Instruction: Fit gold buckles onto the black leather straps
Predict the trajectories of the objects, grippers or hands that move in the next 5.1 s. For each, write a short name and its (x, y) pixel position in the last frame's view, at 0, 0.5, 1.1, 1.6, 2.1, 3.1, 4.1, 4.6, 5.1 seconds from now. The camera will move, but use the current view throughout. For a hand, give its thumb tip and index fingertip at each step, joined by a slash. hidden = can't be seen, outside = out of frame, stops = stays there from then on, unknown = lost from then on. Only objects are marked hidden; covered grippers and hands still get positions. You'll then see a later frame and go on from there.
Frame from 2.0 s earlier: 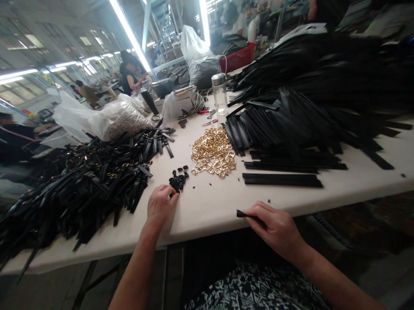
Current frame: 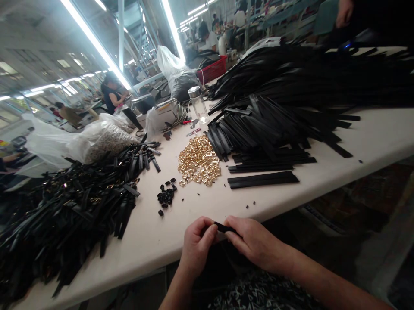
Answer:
black leather strap: (224, 229) (222, 218) (225, 208) (225, 207) (221, 210) (226, 225) (221, 224) (215, 221) (218, 223)
gold buckle: hidden hidden (182, 182) (183, 183) (210, 212) (215, 220) (211, 219) (218, 222) (218, 226)
left hand: (216, 224)/(217, 232) (214, 214)/(215, 221) (181, 185)/(183, 182) (184, 186)/(183, 186) (211, 213)/(206, 209) (213, 217)/(210, 212) (212, 220)/(209, 219) (214, 220)/(214, 217) (211, 220)/(207, 218)
right hand: (228, 233)/(228, 236) (224, 222)/(228, 227) (226, 210)/(227, 213) (227, 208)/(228, 213) (221, 212)/(218, 216) (223, 227)/(226, 233) (227, 229)/(228, 234) (224, 227)/(225, 235) (221, 228)/(224, 234)

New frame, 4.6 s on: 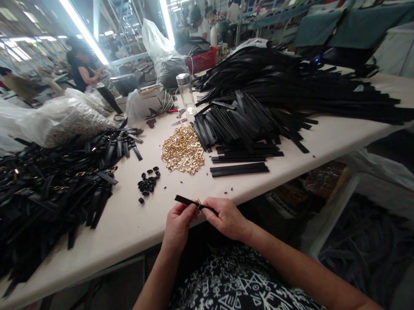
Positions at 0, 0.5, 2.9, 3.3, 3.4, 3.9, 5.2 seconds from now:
black leather strap: (196, 205) (198, 206) hidden (197, 173) (193, 176) (195, 165) (183, 177)
small black keeper loop: hidden hidden hidden hidden (197, 185) (201, 173) (188, 182)

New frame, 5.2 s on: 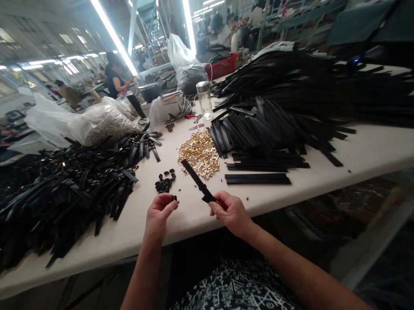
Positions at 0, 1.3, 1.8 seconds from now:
black leather strap: (199, 183) (194, 187) (192, 200)
small black keeper loop: (202, 188) (197, 193) (197, 202)
small black keeper loop: (174, 198) (207, 209) hidden
left hand: (176, 201)/(172, 198) (205, 213)/(206, 208) (193, 198)/(196, 197)
right hand: (211, 202)/(212, 206) (204, 215)/(205, 215) (206, 212)/(208, 219)

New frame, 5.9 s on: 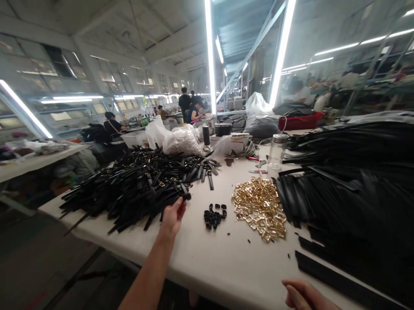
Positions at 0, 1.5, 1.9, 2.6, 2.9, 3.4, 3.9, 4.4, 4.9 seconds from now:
black leather strap: (343, 288) (306, 281) (274, 304) outside outside outside outside outside outside
left hand: (184, 196)/(181, 198) (275, 291)/(261, 265) (259, 286)/(254, 276) (267, 299)/(257, 282) (268, 302)/(260, 278) outside (251, 298)/(248, 288) (251, 298)/(248, 292) (256, 309)/outside

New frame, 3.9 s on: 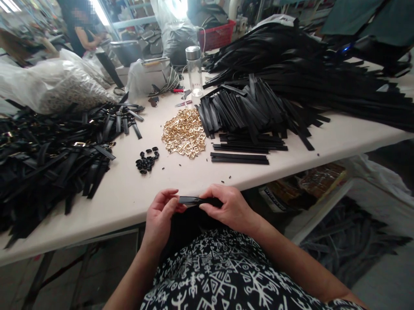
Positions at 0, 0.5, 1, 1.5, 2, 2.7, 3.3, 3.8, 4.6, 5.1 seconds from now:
black leather strap: (196, 201) (192, 202) (193, 207) (194, 205) (192, 201) (191, 198) (198, 188) (204, 185) (198, 189) (193, 202)
small black keeper loop: hidden hidden hidden hidden hidden hidden hidden (154, 147) (191, 187) (190, 202)
left hand: (176, 198)/(177, 193) (176, 198)/(177, 196) (181, 201)/(181, 212) (185, 202)/(185, 211) (184, 197)/(186, 206) (187, 195)/(185, 203) (177, 177)/(177, 182) (155, 149)/(158, 148) (194, 187)/(192, 185) (189, 197)/(190, 200)
right hand: (203, 204)/(202, 201) (198, 204)/(198, 202) (200, 200)/(201, 211) (197, 210)/(196, 206) (194, 202)/(191, 201) (193, 199)/(189, 198) (201, 188)/(200, 191) (203, 184)/(205, 188) (201, 188)/(201, 192) (197, 204)/(197, 204)

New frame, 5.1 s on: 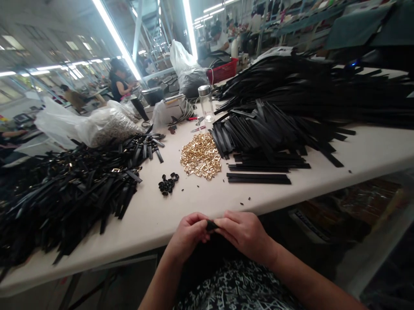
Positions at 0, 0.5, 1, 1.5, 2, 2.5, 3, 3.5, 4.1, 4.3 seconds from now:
black leather strap: (213, 226) (214, 219) (217, 223) (218, 207) (222, 195) (223, 194) (219, 214) (220, 220) (218, 218) (221, 219)
gold buckle: hidden hidden hidden hidden (187, 171) (193, 179) (206, 196) (208, 200) (210, 206) (212, 204)
left hand: (209, 220)/(209, 223) (207, 219)/(207, 217) (213, 221)/(208, 224) (201, 197)/(199, 200) (190, 173)/(189, 173) (193, 182)/(193, 178) (203, 197)/(200, 194) (203, 203)/(196, 196) (205, 203)/(202, 201) (209, 204)/(208, 204)
right hand: (217, 227)/(217, 228) (217, 221)/(213, 216) (213, 228)/(208, 214) (222, 209)/(222, 214) (223, 199)/(225, 204) (223, 198)/(225, 202) (217, 206)/(217, 219) (217, 212)/(213, 223) (216, 208)/(212, 219) (218, 203)/(215, 214)

